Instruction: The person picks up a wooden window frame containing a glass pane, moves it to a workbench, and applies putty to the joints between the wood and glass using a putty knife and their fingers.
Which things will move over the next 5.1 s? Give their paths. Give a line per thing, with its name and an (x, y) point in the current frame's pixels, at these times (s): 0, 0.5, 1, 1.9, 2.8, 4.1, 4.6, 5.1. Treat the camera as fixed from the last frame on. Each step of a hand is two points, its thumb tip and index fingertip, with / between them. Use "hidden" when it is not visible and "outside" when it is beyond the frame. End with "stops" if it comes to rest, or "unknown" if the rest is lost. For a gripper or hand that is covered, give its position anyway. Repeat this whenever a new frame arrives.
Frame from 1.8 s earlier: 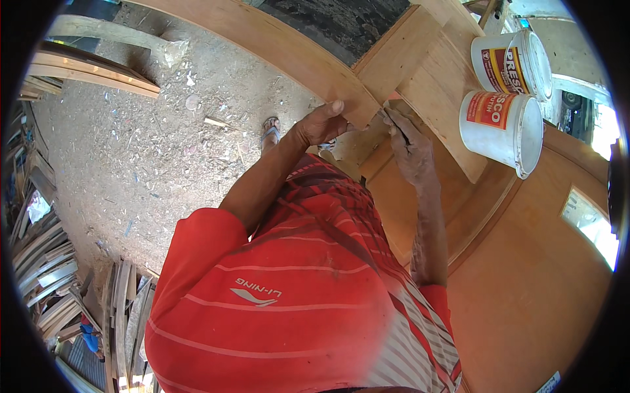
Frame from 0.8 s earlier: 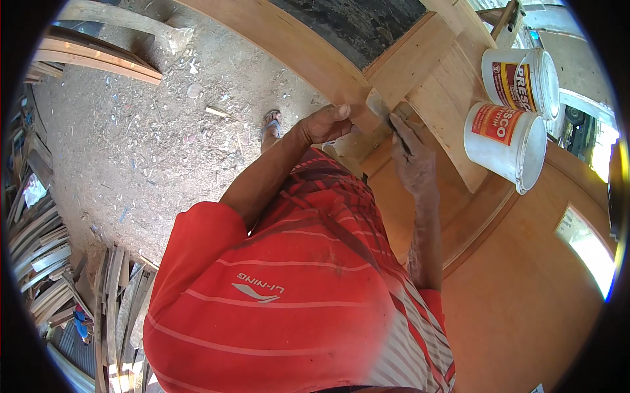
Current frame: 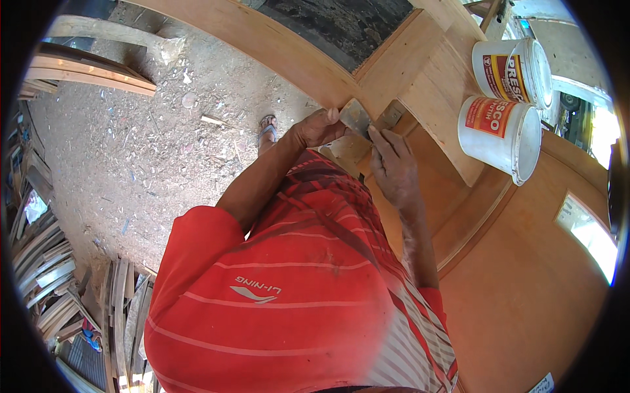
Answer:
metal putty knife: (368, 131) (381, 121) (395, 131) (374, 137) (344, 122) (387, 145) (350, 151) (337, 160)
wooden window frame with glass pane: (310, 16) (302, 14) outside outside stops
left hand: (332, 109)/(370, 103) (329, 109)/(368, 104) (334, 113)/(368, 109) (300, 105)/(325, 114) (272, 82)/(286, 94) (267, 103)/(272, 103) (200, 133)/(200, 129) (192, 145)/(192, 141)
right hand: (378, 149)/(373, 128) (390, 143)/(388, 123) (391, 152)/(402, 128) (363, 156)/(378, 141) (326, 142)/(349, 125) (367, 158)/(389, 148) (339, 162)/(353, 152) (326, 174)/(339, 160)

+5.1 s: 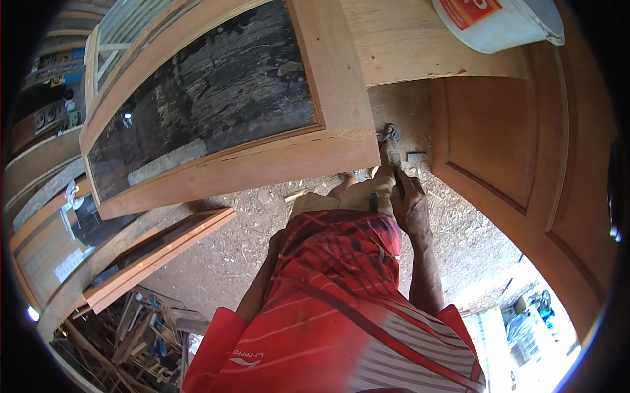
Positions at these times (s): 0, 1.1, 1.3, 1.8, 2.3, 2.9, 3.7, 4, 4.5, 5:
metal putty knife: (396, 170) (405, 34) (408, 43) stops
small white glue bottle: hidden hidden hidden hidden hidden (453, 183) (403, 193) (398, 191) (391, 185) (394, 182)
left hand: (290, 235)/(288, 230) (313, 223)/(310, 221) (321, 219)/(319, 218) (335, 214)/(334, 213) (332, 195)/(331, 196) (279, 175)/(280, 152) (298, 175)/(285, 140) stops
right hand: (397, 189)/(398, 167) (411, 61)/(414, 39) (509, 39)/(509, 17) (480, 6)/(465, 5) unknown

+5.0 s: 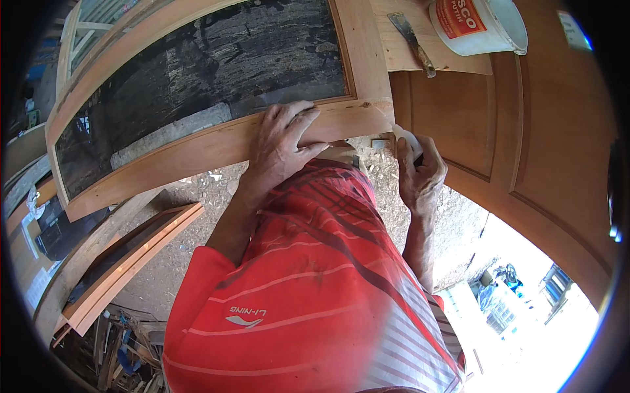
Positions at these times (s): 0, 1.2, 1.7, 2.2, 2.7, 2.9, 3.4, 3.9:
small white glue bottle: (408, 142) (415, 142) (412, 143) (417, 141) (420, 141) (422, 141) (422, 140) (415, 138)
right hand: (402, 141)/(406, 139) (410, 140)/(413, 142) (407, 140)/(410, 141) (412, 139)/(416, 142) (416, 138)/(420, 141) (418, 138)/(420, 142) (418, 136)/(421, 142) (409, 135)/(413, 139)

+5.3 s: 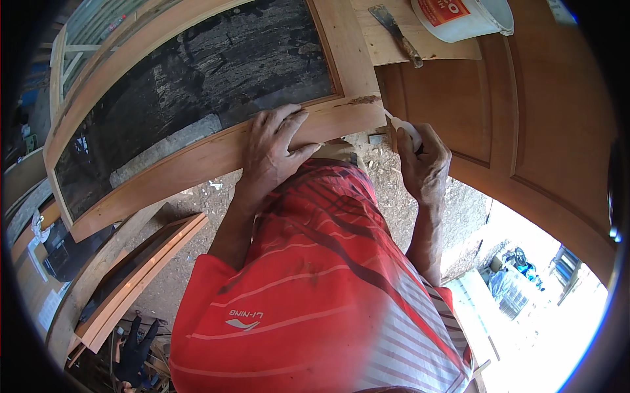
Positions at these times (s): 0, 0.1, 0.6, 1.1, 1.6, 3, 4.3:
small white glue bottle: (407, 134) (406, 134) (412, 124) (407, 115) (405, 113) (436, 89) (423, 34)
right hand: (402, 132)/(405, 132) (399, 132)/(404, 132) (406, 121)/(410, 125) (400, 112)/(405, 117) (400, 111)/(404, 115) (430, 100)/(429, 90) (413, 45)/(415, 34)

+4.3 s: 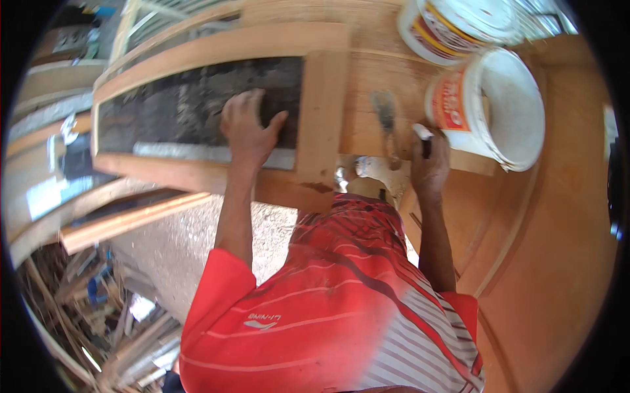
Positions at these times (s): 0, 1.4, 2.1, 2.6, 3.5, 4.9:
left hand: (285, 116)/(255, 89) (284, 145)/(253, 123) (282, 147)/(258, 120) (283, 153)/(260, 123) (291, 139)/(263, 117) (226, 148)/(201, 119)
right hand: (418, 139)/(425, 127) (285, 139)/(271, 114) (277, 130)/(264, 103) (276, 134)/(266, 102) (270, 124)/(256, 92) (263, 143)/(267, 109)

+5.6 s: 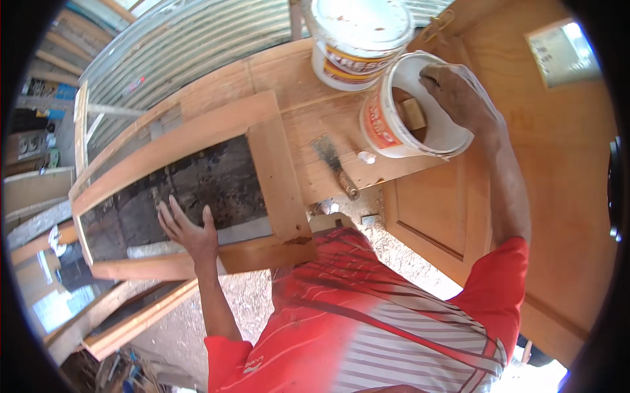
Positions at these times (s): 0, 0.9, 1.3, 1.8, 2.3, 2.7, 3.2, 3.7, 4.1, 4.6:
metal putty knife: (336, 167) (336, 167) (336, 167) (336, 167) (336, 161) (345, 167) (347, 171) (323, 171) (229, 230) (213, 239)
wooden window frame with glass pane: (167, 201) (167, 201) (167, 201) (167, 201) (167, 201) (167, 201) (167, 201) (167, 201) (181, 199) (199, 193)
left hand: (206, 207)/(170, 197) (204, 201)/(179, 194) (200, 202)/(169, 198) (202, 201)/(173, 199) (201, 199)/(179, 197) (203, 200)/(180, 195) (199, 199)/(176, 197) (203, 208)/(180, 205) (134, 243)/(115, 252) (146, 255)/(145, 274)
right hand: (428, 84)/(428, 80) (421, 90)/(424, 84) (395, 182)/(398, 169) (385, 185)/(382, 169) (346, 181)/(340, 157) (360, 180)/(352, 155) (363, 185)/(356, 159) (349, 186)/(332, 163) (256, 228)/(240, 222) (239, 235)/(222, 233)

